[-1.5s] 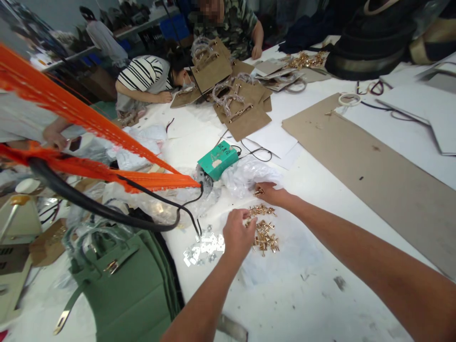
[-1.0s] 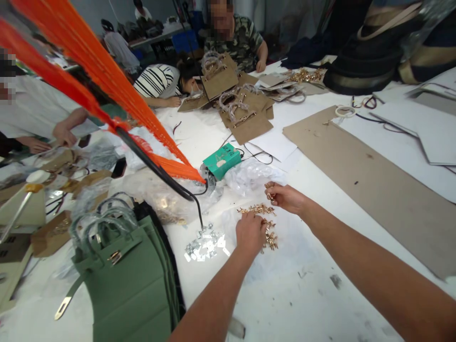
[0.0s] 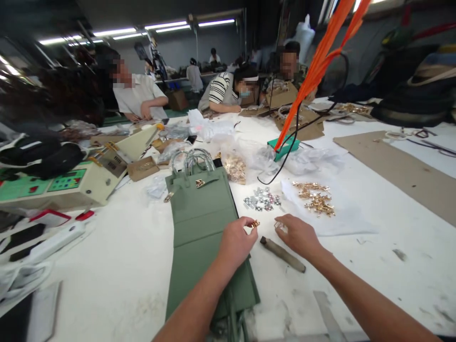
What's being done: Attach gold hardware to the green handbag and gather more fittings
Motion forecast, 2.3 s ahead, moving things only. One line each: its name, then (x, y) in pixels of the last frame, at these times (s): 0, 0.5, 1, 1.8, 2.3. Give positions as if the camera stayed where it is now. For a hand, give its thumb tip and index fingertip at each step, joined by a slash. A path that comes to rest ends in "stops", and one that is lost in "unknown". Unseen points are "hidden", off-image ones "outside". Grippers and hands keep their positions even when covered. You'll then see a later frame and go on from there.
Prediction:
small gold clasp: (254, 224) outside outside (207, 261) (211, 260)
left hand: (254, 230)/(257, 225) outside outside (202, 258)/(208, 252) (207, 268)/(209, 258)
right hand: (279, 228)/(276, 221) outside outside (246, 137)/(247, 137) (213, 261)/(211, 263)

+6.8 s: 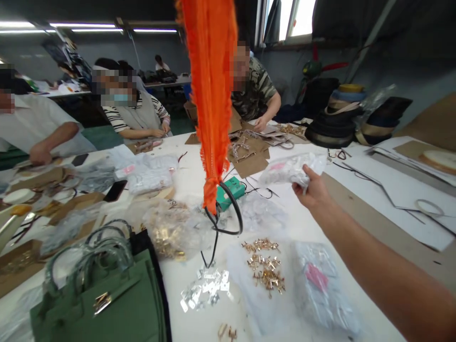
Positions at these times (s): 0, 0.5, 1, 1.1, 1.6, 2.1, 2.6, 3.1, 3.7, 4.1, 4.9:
packet of fittings with pink label: (292, 170) (284, 204) (284, 204) (284, 204) (284, 204) (284, 204) (284, 204) (284, 204) hidden hidden hidden
packet of fittings with pink label: (322, 287) (322, 287) (322, 295) (325, 300) hidden hidden hidden hidden hidden outside outside
clear plastic bag: hidden hidden (34, 332) (34, 332) (34, 332) (34, 332) (34, 332) (34, 332) (34, 332) (40, 334) outside
right hand: (302, 167)/(300, 169) (299, 228)/(305, 226) (323, 271)/(327, 266) (330, 277)/(333, 269) unknown

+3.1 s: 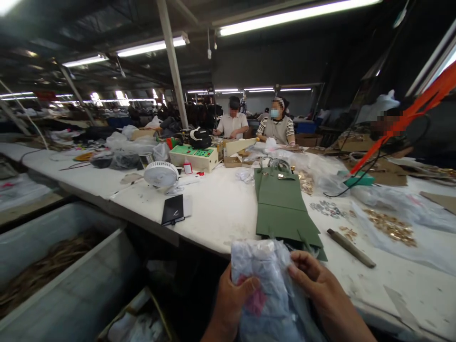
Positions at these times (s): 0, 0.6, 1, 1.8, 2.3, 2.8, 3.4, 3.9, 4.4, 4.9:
packet of fittings with pink label: (267, 293) (233, 233) (223, 207) (216, 192) (216, 192) (216, 192) (216, 192) (214, 188) (221, 182) (227, 173)
clear plastic bag: (245, 176) (245, 176) (245, 175) (245, 180) (243, 181) stops
left hand: (259, 279)/(254, 263) (225, 210)/(226, 212) (221, 188)/(219, 193) (237, 179)/(235, 172) (239, 190)/(239, 190) (240, 190)/(238, 190) (234, 178)/(235, 180) (236, 185)/(233, 178) (229, 186)/(224, 180) (235, 183)/(233, 177)
right hand: (289, 267)/(288, 263) (246, 186)/(248, 183) (239, 182)/(243, 178) (244, 172)/(243, 170) (242, 183)/(240, 185) (243, 182)/(244, 183) (236, 174)/(239, 180) (242, 182)/(244, 182) (242, 182)/(242, 176) (241, 182)/(240, 178)

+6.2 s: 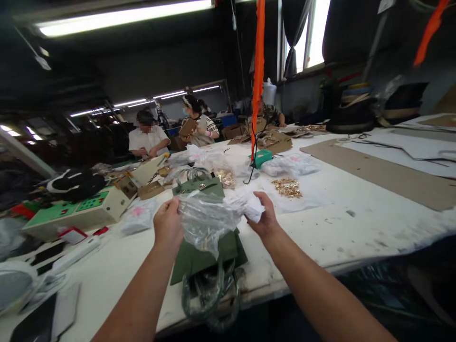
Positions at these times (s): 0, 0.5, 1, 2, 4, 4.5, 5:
clear plastic bag: (207, 219) (183, 243) (166, 261) (172, 264) (162, 252) stops
tissue-wrapped bundle of fittings: (251, 206) (302, 220) (270, 215) stops
right hand: (253, 194)/(250, 192) (291, 215)/(287, 205) (266, 212)/(266, 202) (274, 194)/(275, 190) unknown

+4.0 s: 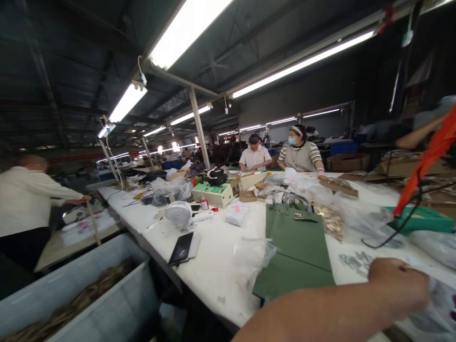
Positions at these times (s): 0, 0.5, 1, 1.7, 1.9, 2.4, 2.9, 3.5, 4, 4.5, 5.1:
tissue-wrapped bundle of fittings: (445, 324) (445, 324) (445, 324) (445, 324) (445, 324) (445, 324) (445, 324) (445, 324) (445, 324) (426, 300) (434, 309)
white tissue wrapping sheet: hidden hidden (378, 248) (397, 262) (393, 259) (378, 254) (379, 232) (372, 221) (342, 256) (344, 258) (350, 256)

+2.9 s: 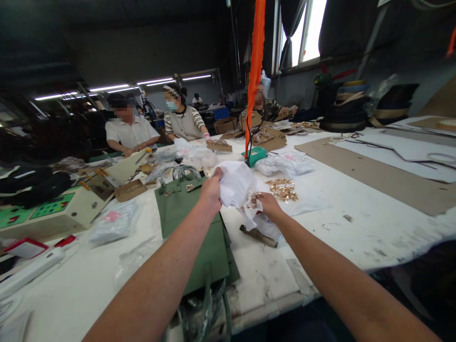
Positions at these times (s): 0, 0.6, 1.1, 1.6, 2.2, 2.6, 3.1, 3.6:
tissue-wrapped bundle of fittings: (269, 227) (269, 227) (269, 227) (259, 223) (262, 224) (265, 231) (250, 190) (274, 209)
white tissue wrapping sheet: (237, 184) (229, 179) (221, 217) (222, 219) (224, 215) (233, 202) (235, 195) (243, 191)
left hand: (223, 170)/(228, 172) (209, 168)/(212, 170) (203, 208)/(208, 211) (208, 210)/(212, 208) (215, 206)/(218, 208) (235, 192)/(235, 198) (236, 191)/(236, 189) (241, 187)/(239, 185)
right hand: (253, 200)/(253, 201) (264, 212)/(265, 207) (258, 212)/(263, 218) (245, 186)/(251, 192) (246, 200)/(254, 205) (233, 213)/(228, 211) (267, 221)/(269, 222) (256, 185)/(256, 189)

